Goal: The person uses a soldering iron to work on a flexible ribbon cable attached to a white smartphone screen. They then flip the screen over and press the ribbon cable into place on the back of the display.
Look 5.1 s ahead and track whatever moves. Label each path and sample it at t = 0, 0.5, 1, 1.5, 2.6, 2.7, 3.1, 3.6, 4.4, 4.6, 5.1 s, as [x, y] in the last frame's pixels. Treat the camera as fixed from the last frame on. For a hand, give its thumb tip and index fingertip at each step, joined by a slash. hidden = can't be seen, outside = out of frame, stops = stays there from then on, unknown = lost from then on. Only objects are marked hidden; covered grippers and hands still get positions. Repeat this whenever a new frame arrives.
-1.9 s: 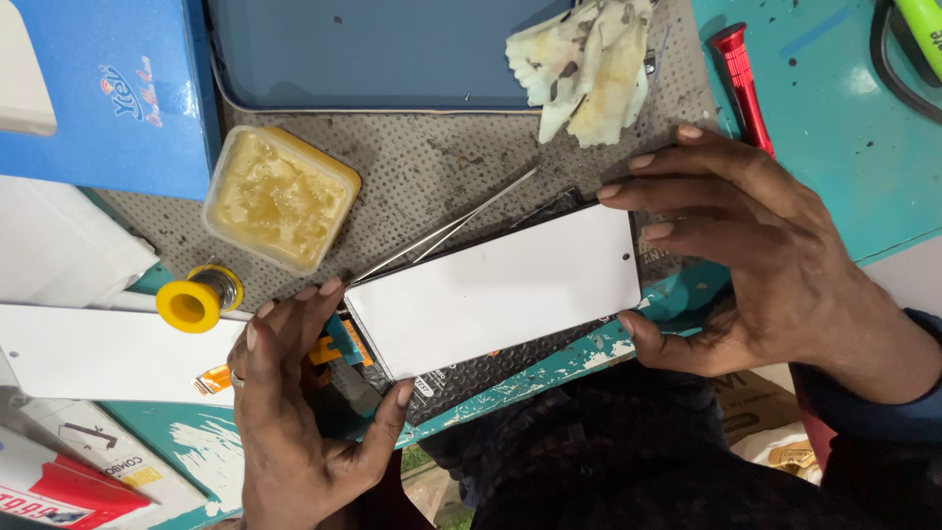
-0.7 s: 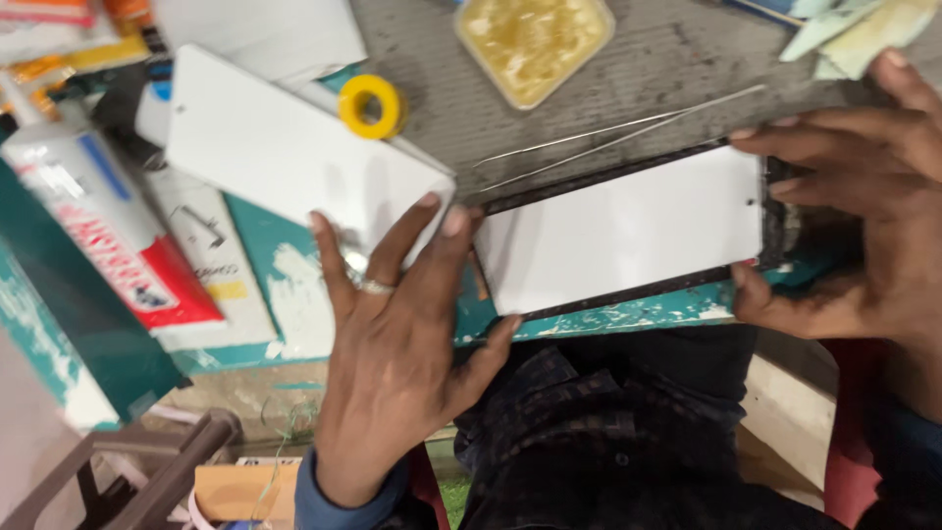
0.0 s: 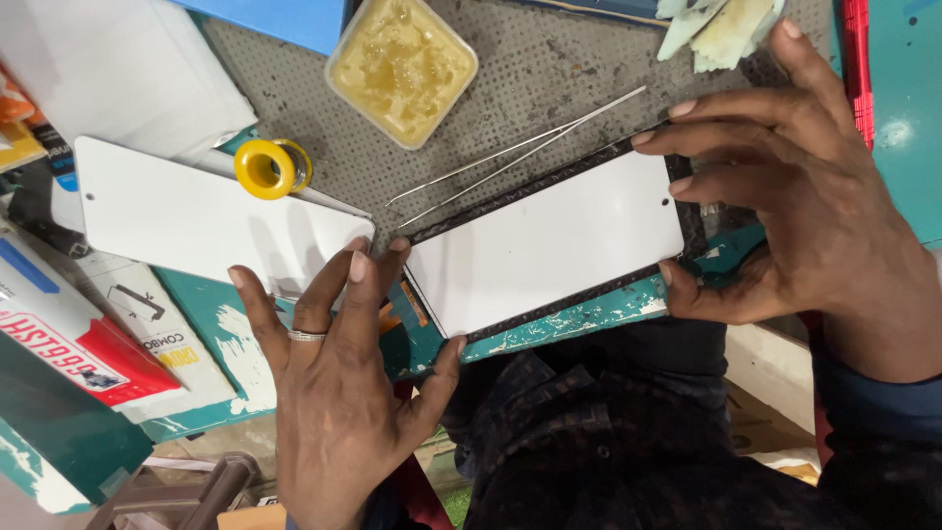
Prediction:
white smartphone screen with ribbon cable: [545, 243] [586, 259] stops
silver and white screen backing plate: [221, 218] [221, 218] [294, 260] [259, 258] hidden hidden [436, 214] [537, 236] [636, 194] [621, 211] [605, 225]
yellow solder wire spool: [271, 168] [271, 168] [271, 168] [321, 140] [328, 109] stops
left hand: [462, 339]/[342, 244] [218, 346]/[109, 284] [191, 343]/[232, 250] [237, 382]/[156, 308] unknown
right hand: [660, 274]/[686, 206] [720, 281]/[796, 185] [748, 308]/[908, 248] [736, 316]/[894, 247] [758, 281]/[906, 192] [762, 273]/[902, 187] [712, 382]/[774, 317] [647, 459]/[683, 407] [762, 276]/[767, 192] [730, 273]/[714, 199] [730, 258]/[698, 175]

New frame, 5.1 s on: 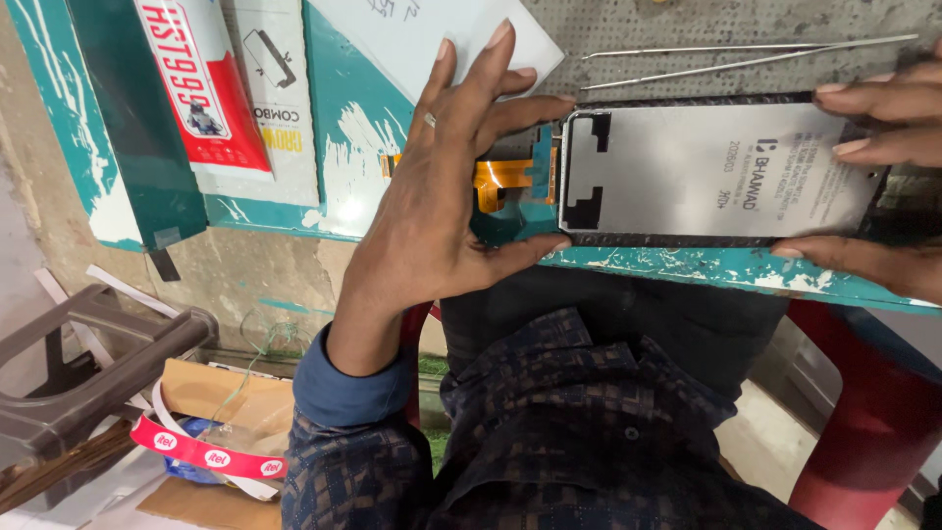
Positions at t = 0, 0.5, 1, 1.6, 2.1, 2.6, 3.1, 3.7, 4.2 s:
white smartphone screen with ribbon cable: [711, 169] [710, 169] [678, 185] [662, 196] [660, 192] [679, 181] [686, 194] [680, 179] [687, 155]
silver and white screen backing plate: [714, 169] [713, 169] [698, 186] [697, 204] [689, 200] [695, 188] [703, 208] [707, 184] [713, 147]
left hand: [566, 244]/[499, 49] [563, 244]/[503, 45] [552, 240]/[496, 49] [550, 252]/[497, 72] [553, 251]/[531, 112] [550, 256]/[566, 205] [591, 268]/[566, 237] [647, 249]/[634, 211] [680, 225]/[704, 154]
right hand: [804, 261]/[832, 152] [806, 256]/[829, 142] [794, 288]/[831, 143] [792, 278]/[830, 171] [783, 275]/[800, 205] [791, 262]/[781, 207] [760, 268]/[767, 235] [757, 277]/[721, 190] [769, 258]/[742, 187]

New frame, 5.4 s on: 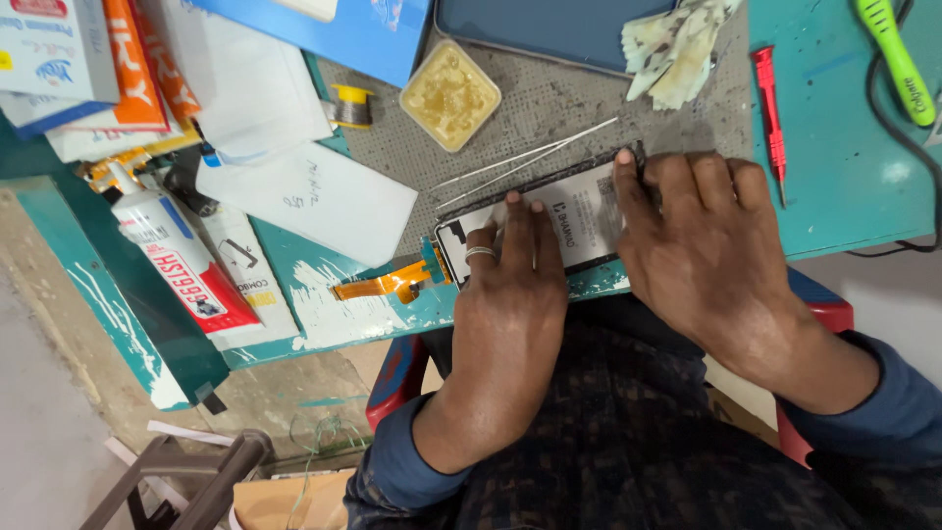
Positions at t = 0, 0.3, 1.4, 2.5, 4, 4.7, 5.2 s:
white smartphone screen with ribbon cable: [548, 224] [542, 224] [541, 243] [546, 286] stops
silver and white screen backing plate: [551, 222] [545, 222] [541, 243] [546, 286] stops
left hand: [523, 269]/[528, 206] [529, 272]/[530, 207] [501, 296]/[463, 248] [552, 326]/[471, 292] [545, 327]/[470, 313] [465, 354]/[447, 268] [462, 350]/[447, 311]
right hand: [633, 219]/[622, 152] [605, 243]/[586, 169] [611, 249]/[589, 185] [593, 324]/[608, 244] [644, 306]/[613, 242] [602, 321]/[586, 280] [596, 318]/[576, 280]

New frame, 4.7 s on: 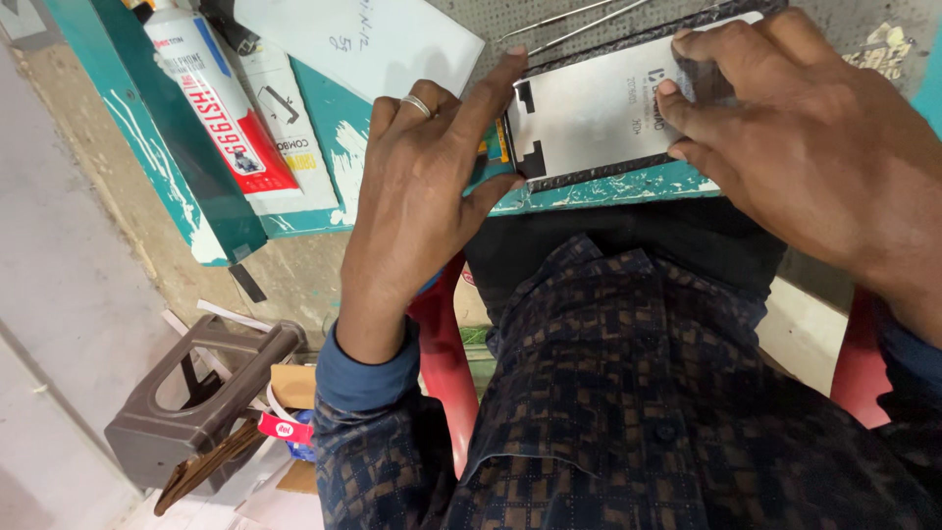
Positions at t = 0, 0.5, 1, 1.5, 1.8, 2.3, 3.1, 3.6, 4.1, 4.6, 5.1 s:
white smartphone screen with ribbon cable: [633, 100] [625, 101] [626, 98] [624, 98] [624, 99] [628, 101] [626, 100] [613, 117] [631, 131] [635, 126] [633, 119]
silver and white screen backing plate: [636, 100] [628, 100] [629, 98] [627, 98] [626, 99] [632, 101] [630, 100] [617, 118] [635, 133] [639, 127] [637, 120]
left hand: [516, 185]/[517, 50] [513, 181]/[505, 125] [510, 183]/[515, 138] [511, 201]/[523, 160] [534, 218]/[538, 153] [550, 181]/[508, 89] [578, 160]/[544, 60] [574, 188]/[536, 78] [457, 206]/[444, 219] [453, 199]/[444, 213] [460, 180]/[436, 157]
right hand: [681, 161]/[671, 108] [675, 155]/[661, 105] [676, 155]/[661, 104] [671, 157]/[662, 109] [672, 155]/[664, 111] [678, 160]/[673, 111] [748, 141]/[758, 63] [735, 149]/[744, 78] [698, 169]/[697, 124] [661, 186]/[658, 153] [635, 194]/[632, 164]

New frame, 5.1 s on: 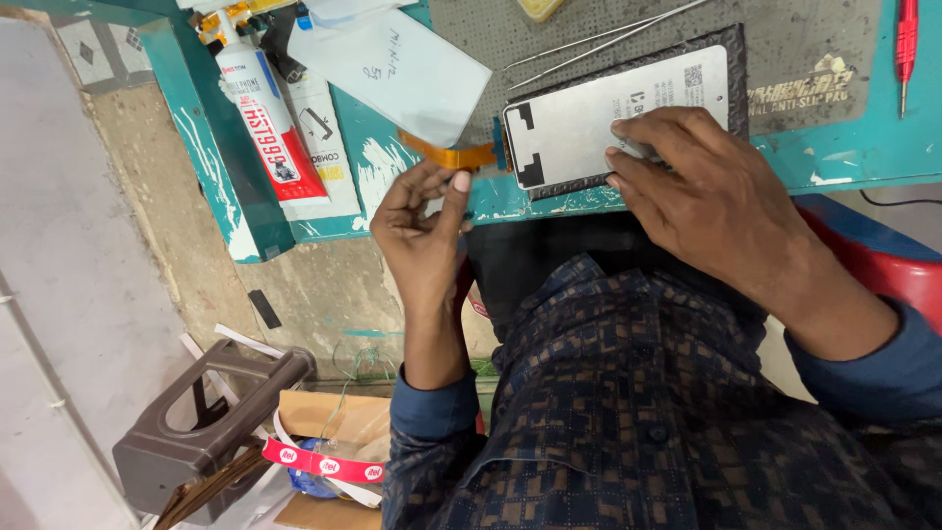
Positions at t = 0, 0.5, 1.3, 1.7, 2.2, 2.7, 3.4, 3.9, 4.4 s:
white smartphone screen with ribbon cable: [615, 119] [615, 119] [602, 112] [602, 112] [602, 112] [602, 112] [602, 112] [610, 92] [610, 82]
silver and white screen backing plate: [618, 119] [618, 119] [604, 112] [604, 112] [604, 112] [604, 112] [604, 112] [612, 91] [613, 77]
small blue protective film: [499, 146] [499, 146] [502, 136] [504, 136] [591, 34] [681, 40] [834, 49] stops
left hand: [463, 176]/[443, 158] [479, 164]/[479, 159] [474, 154]/[448, 125] [469, 152]/[438, 123] [465, 156]/[431, 129] [492, 155]/[480, 156] [493, 165]/[474, 182] [486, 164]/[486, 156] [493, 151]/[504, 106]
right hand: [619, 186]/[615, 158] [594, 181]/[596, 158] [492, 152]/[502, 144] [501, 147]/[512, 142] [599, 54]/[592, 57] [833, 53]/[838, 51] [719, 109]/[717, 77] [600, 166]/[561, 117] [595, 163]/[566, 116]

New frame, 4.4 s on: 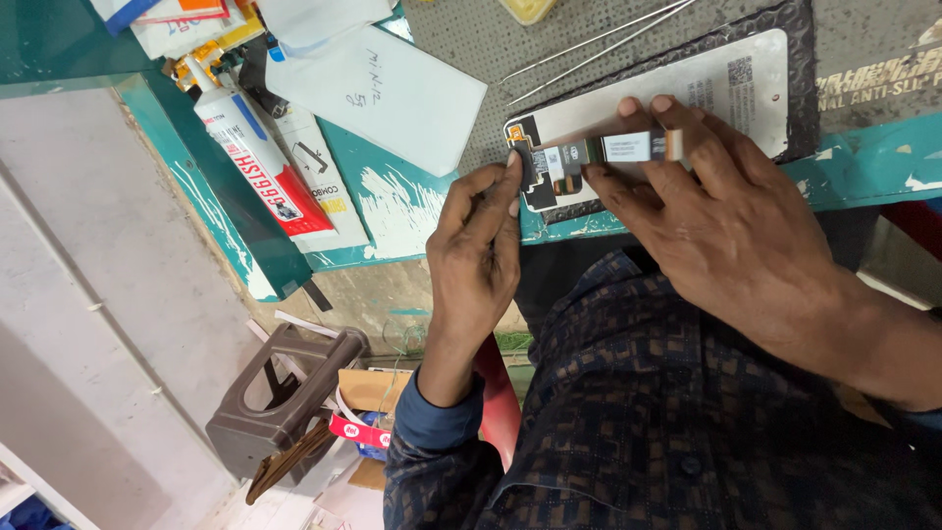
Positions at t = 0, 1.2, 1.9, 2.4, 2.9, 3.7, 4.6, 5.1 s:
white smartphone screen with ribbon cable: [648, 121] [648, 131] [640, 150] [638, 164] [636, 173] [636, 174] [618, 138] [628, 139]
silver and white screen backing plate: [651, 118] [651, 129] [643, 148] [641, 163] [639, 172] [639, 173] [620, 138] [632, 138]
left hand: [510, 202]/[517, 155] [518, 250]/[524, 168] [515, 266]/[530, 194] [525, 276]/[533, 213] [555, 242]/[551, 221] [552, 261]/[563, 219] [539, 232]/[562, 199] [558, 236]/[575, 197]
right hand: [632, 213]/[594, 161] [633, 222]/[595, 174] [627, 230]/[586, 183] [637, 230]/[586, 194] [638, 231]/[588, 197] [608, 245]/[585, 222] [604, 218]/[593, 192] [612, 221]/[583, 194]

